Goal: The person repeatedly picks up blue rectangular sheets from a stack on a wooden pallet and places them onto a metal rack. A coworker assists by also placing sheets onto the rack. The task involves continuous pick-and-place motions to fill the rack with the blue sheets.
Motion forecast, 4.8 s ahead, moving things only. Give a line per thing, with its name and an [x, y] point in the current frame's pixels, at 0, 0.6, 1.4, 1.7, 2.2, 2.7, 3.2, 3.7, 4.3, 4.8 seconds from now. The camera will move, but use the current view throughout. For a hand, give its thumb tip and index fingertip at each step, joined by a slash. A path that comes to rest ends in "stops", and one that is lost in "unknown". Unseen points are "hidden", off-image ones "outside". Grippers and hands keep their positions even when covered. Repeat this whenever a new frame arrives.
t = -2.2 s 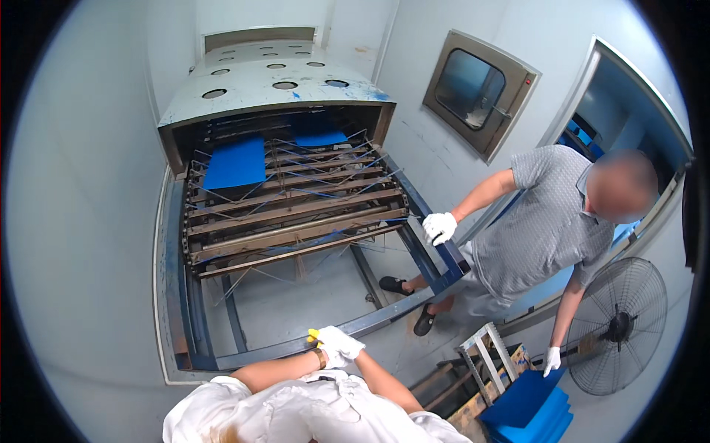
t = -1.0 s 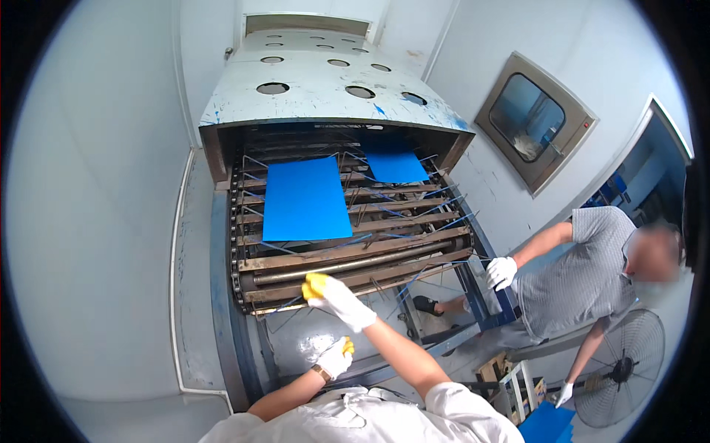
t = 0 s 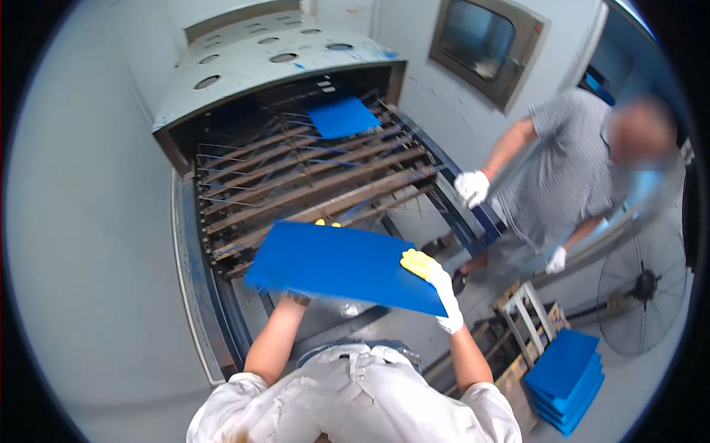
blue rectangular sheet: [344, 266] [499, 291] [560, 360] [554, 354] [553, 360] [552, 361] [557, 368] stops
blue rectangular sheet: [343, 116] [343, 116] [343, 116] [343, 116] [343, 116] [343, 116] [343, 116] [343, 116] [387, 156] [481, 252]
left hand: [332, 245]/[334, 232] [445, 293]/[451, 294] [423, 324]/[423, 325] [422, 326]/[423, 327] [420, 327]/[420, 327] [405, 327]/[406, 327] [375, 318]/[378, 313] [311, 307]/[312, 303] [303, 297]/[306, 295] [364, 308]/[367, 306]
right hand: [412, 281]/[405, 265] [511, 342]/[515, 333] [551, 374]/[551, 372] [544, 375]/[543, 375] [542, 378]/[536, 381] [537, 377]/[530, 382] [468, 318]/[459, 325] [416, 202]/[408, 205] [401, 175]/[396, 176] [514, 295]/[520, 281]

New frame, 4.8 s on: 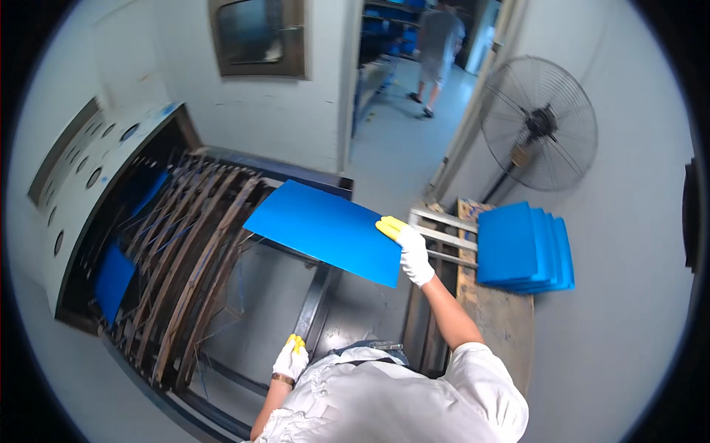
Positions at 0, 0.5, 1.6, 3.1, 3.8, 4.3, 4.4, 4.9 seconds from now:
blue rectangular sheet: [327, 230] [500, 225] [496, 230] [502, 243] stops
blue rectangular sheet: [113, 280] [113, 280] [113, 280] [122, 292] [217, 305] [353, 244] [390, 222] [504, 227]
left hand: [291, 341]/[293, 337] [329, 326]/[331, 323] [333, 325]/[334, 321] [242, 366]/[245, 361] [189, 316]/[196, 303] [279, 270]/[299, 261] [295, 282]/[313, 276] [328, 300]/[339, 298]
right hand: [388, 242]/[382, 227] [495, 264]/[501, 258] [492, 266]/[491, 266] [130, 313]/[131, 319] [274, 281]/[258, 274] [399, 273]/[398, 263] [421, 263]/[418, 258] [495, 253]/[496, 256]

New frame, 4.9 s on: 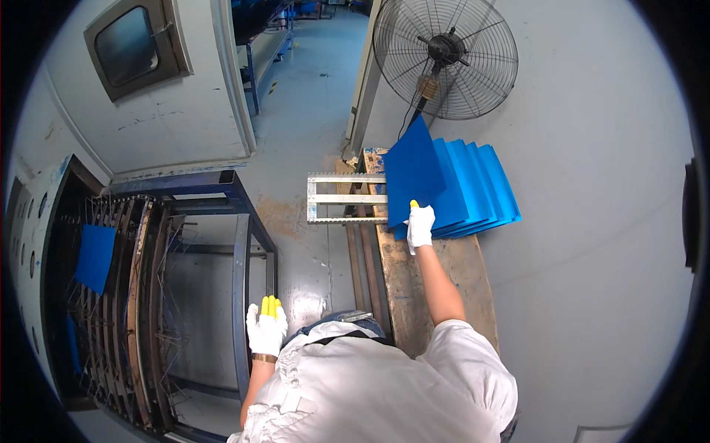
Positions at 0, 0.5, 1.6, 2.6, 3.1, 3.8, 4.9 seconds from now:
blue rectangular sheet: [414, 175] [410, 183] [421, 190] [421, 190] [421, 190] [421, 190] hidden
blue rectangular sheet: [95, 257] [95, 257] [95, 257] [153, 325] [231, 266] [401, 176] [389, 194]
left hand: [253, 307]/[264, 299] [260, 305]/[271, 299] [204, 369]/[209, 372] [150, 355]/[151, 342] [174, 294]/[187, 280] [229, 318]/[239, 313] [223, 335]/[231, 331]
right hand: [413, 203]/[415, 205] [412, 220]/[406, 226] [182, 262]/[184, 274] [172, 300]/[159, 297] [281, 267]/[276, 256] [412, 208]/[412, 203] [340, 248]/[338, 260]

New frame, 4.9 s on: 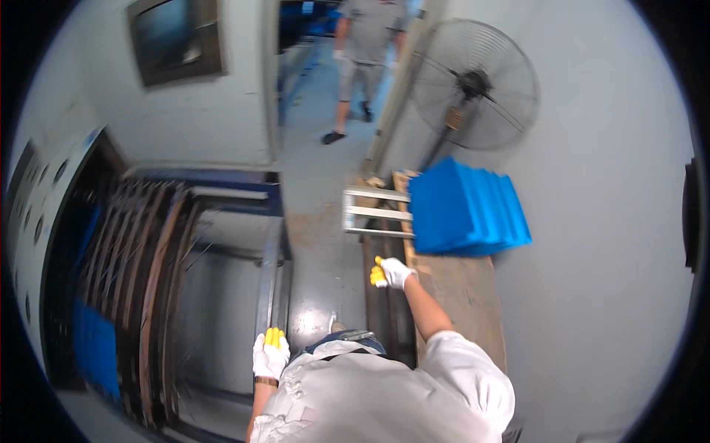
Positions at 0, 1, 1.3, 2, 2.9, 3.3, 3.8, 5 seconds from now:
blue rectangular sheet: [96, 349] [109, 349] [100, 351] [194, 315] [441, 200] [440, 193] [439, 201] [433, 208]
left hand: [260, 336]/[269, 331] [221, 377]/[224, 368] [220, 380]/[221, 372] [141, 322]/[151, 302] [263, 309]/[279, 303] [261, 314]/[276, 310] [262, 316]/[278, 312] [251, 332]/[255, 329]
right hand: [377, 258]/[373, 270] [121, 366]/[128, 375] [108, 360]/[116, 367] [251, 306]/[233, 296] [433, 236]/[433, 230] [440, 228]/[440, 219] [438, 238]/[437, 235] [305, 297]/[307, 306]

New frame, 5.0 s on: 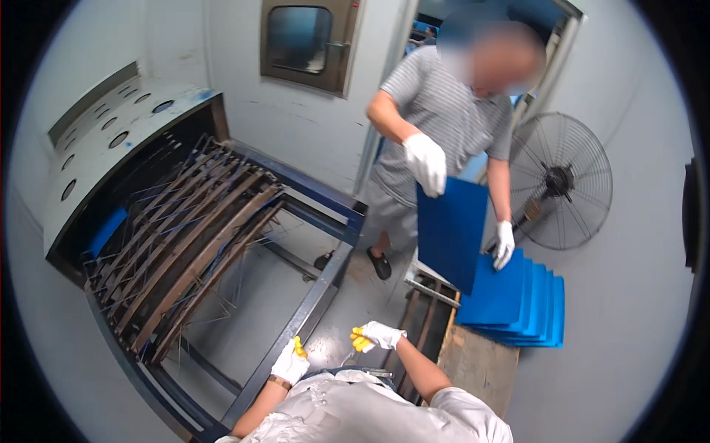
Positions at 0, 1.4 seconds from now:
left hand: [291, 341]/[296, 341] [221, 361]/[226, 358]
right hand: [356, 330]/[353, 338] [205, 323]/[207, 331]

